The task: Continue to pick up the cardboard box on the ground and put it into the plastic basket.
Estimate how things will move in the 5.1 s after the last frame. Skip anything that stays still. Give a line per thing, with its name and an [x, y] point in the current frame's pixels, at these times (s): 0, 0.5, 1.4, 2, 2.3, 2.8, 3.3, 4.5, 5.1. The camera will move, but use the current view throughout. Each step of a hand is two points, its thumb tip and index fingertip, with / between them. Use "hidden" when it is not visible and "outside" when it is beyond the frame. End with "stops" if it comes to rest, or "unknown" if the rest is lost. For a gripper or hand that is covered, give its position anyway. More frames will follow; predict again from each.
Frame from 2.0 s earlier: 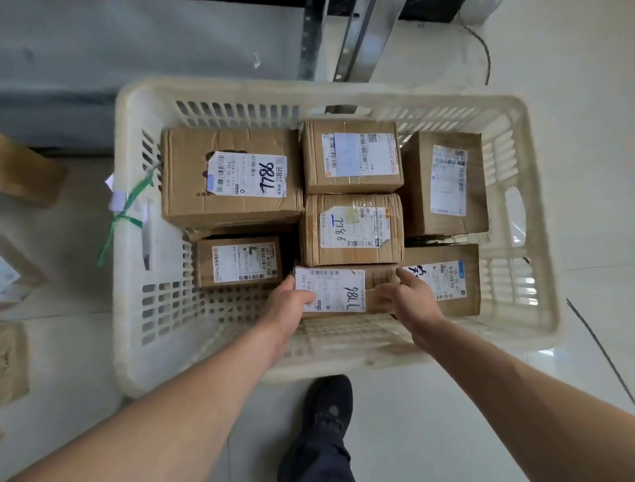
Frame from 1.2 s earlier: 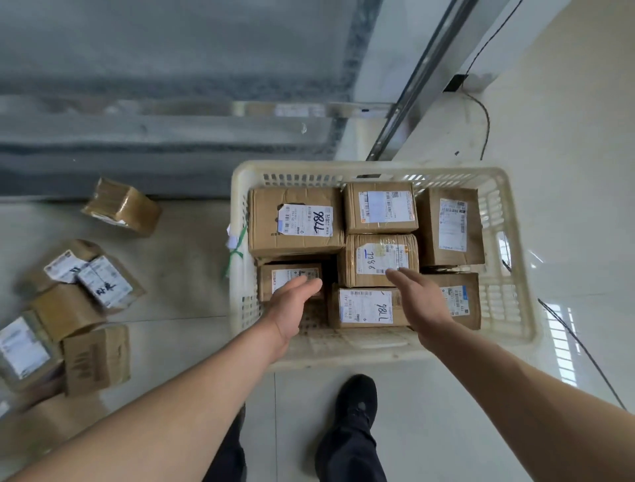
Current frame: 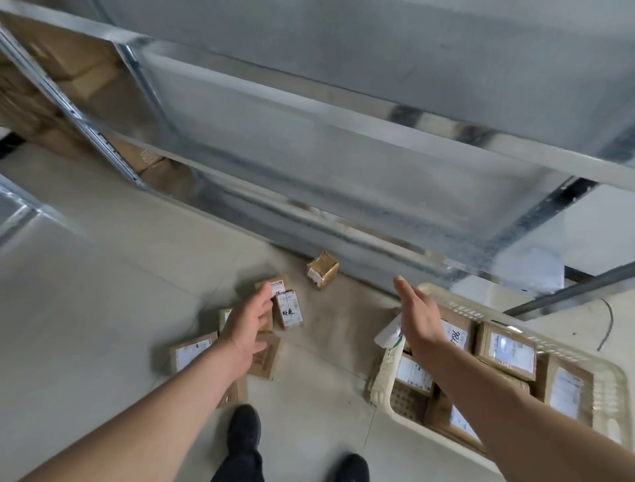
cardboard box with green-taped edges: [226, 320] [226, 320] [226, 320] [225, 320] [234, 300] [346, 318] [455, 373] [414, 367] [415, 365]
left hand: [268, 283]/[275, 289] [149, 269]/[166, 281] [205, 306]/[213, 309] [209, 307]/[219, 309] [216, 280]/[225, 284] [333, 291]/[343, 302] [450, 348]/[457, 352] [426, 364]/[410, 357] [418, 373]/[402, 370]
right hand: [398, 276]/[391, 283] [275, 257]/[272, 268] [229, 308]/[239, 316] [228, 313]/[228, 311] [237, 295]/[245, 289] [359, 313]/[364, 306] [470, 369]/[465, 362] [419, 373]/[420, 365] [416, 369]/[415, 346]

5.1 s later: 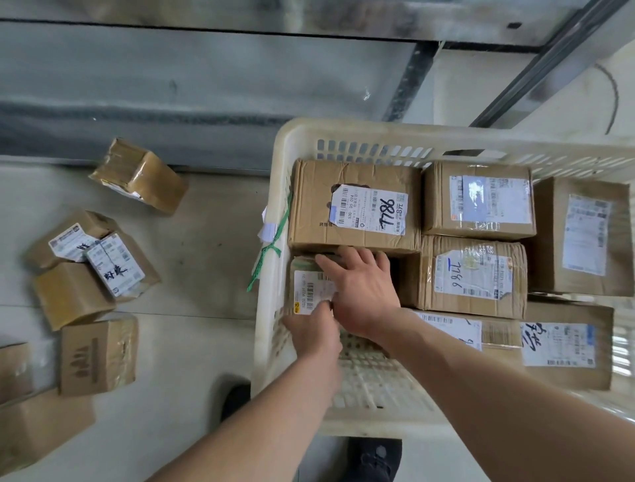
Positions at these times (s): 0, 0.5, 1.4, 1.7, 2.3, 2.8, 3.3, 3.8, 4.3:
cardboard box with green-taped edges: [327, 287] [340, 284] [335, 277] [334, 274] [339, 281] [334, 288] stops
left hand: [331, 303]/[310, 302] [328, 312]/[310, 297] [317, 307]/[313, 300] [330, 299]/[304, 291] [322, 304]/[306, 290] [291, 292]/[287, 291] unknown
right hand: [326, 298]/[319, 253] [350, 298]/[359, 260] [353, 301]/[350, 271] [355, 305]/[347, 271] [358, 310]/[363, 265] [365, 307]/[379, 249] unknown

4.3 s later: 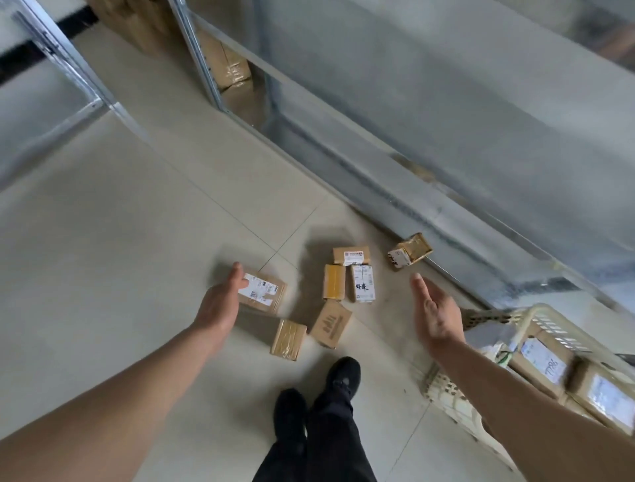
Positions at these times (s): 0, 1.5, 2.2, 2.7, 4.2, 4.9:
small box with full white label and black handwriting: [362, 282] [360, 279] [362, 276] [448, 312] [496, 419] [474, 409]
left hand: [237, 263]/[254, 279] [331, 266]/[335, 277] [357, 257]/[358, 258] [421, 296]/[430, 291] [494, 414]/[476, 392] [464, 397]/[458, 400]
right hand: [415, 272]/[403, 283] [348, 291]/[364, 280] [358, 299]/[369, 269] [461, 328]/[458, 320] [504, 426]/[503, 426] [480, 422]/[482, 417]

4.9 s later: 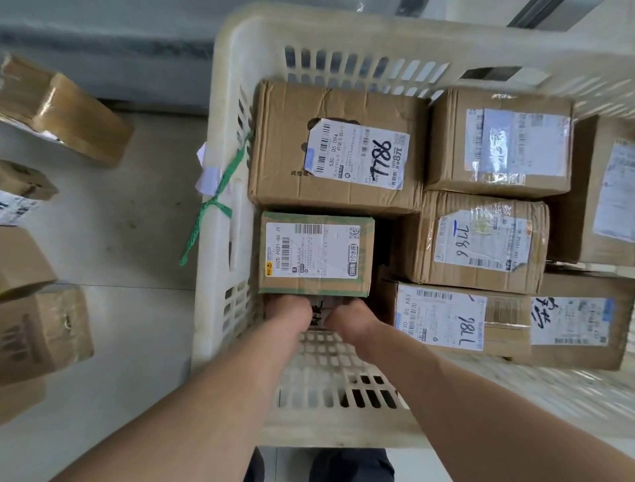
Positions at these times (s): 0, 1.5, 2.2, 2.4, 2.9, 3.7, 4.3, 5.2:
small box with full white label and black handwriting: [316, 312] [279, 349] [279, 349] [279, 349] [279, 349] [279, 349] hidden hidden
small cardboard box with purple stripe and wraparound label: [20, 192] [20, 192] [20, 192] [13, 198] outside [195, 370] [320, 342] [316, 317]

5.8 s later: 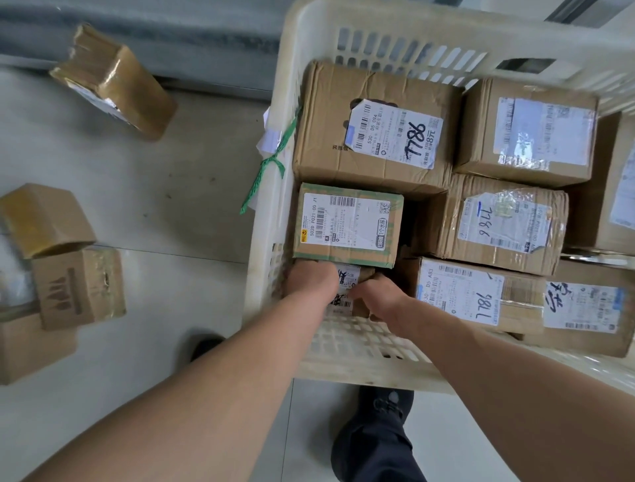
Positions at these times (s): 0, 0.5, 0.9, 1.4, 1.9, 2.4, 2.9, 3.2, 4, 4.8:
small cardboard box with yellow tape: [46, 219] [46, 219] [46, 219] [46, 219] [46, 219] [35, 211] outside outside [364, 325] [336, 294]
left hand: [321, 269]/[320, 275] [346, 270]/[346, 291] unknown
right hand: [350, 296]/[349, 291] [383, 249]/[371, 260] unknown

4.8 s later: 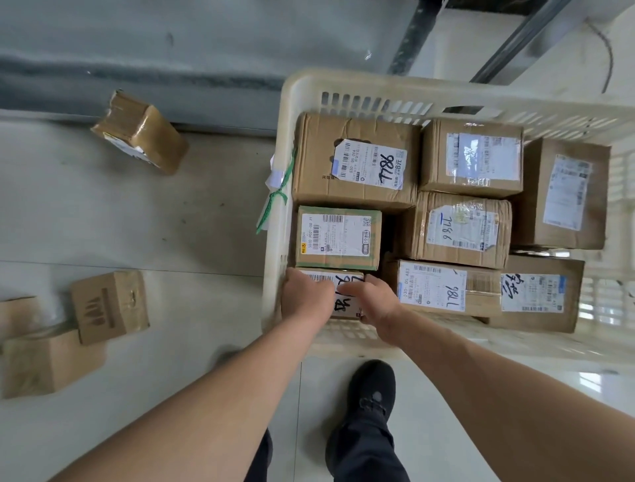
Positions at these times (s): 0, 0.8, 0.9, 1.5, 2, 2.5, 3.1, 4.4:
small cardboard box with yellow tape: [332, 294] [291, 327] [291, 327] hidden hidden hidden hidden hidden
flat cardboard box with torn QR-code label: [17, 316] [17, 316] [17, 316] [17, 316] [17, 316] [1, 330] outside [330, 330]
left hand: [320, 286]/[301, 276] [171, 321]/[165, 329] [46, 363]/[46, 380] outside outside outside outside unknown
right hand: [337, 287]/[346, 284] [282, 245]/[311, 230] [202, 252]/[254, 237] outside outside outside outside unknown

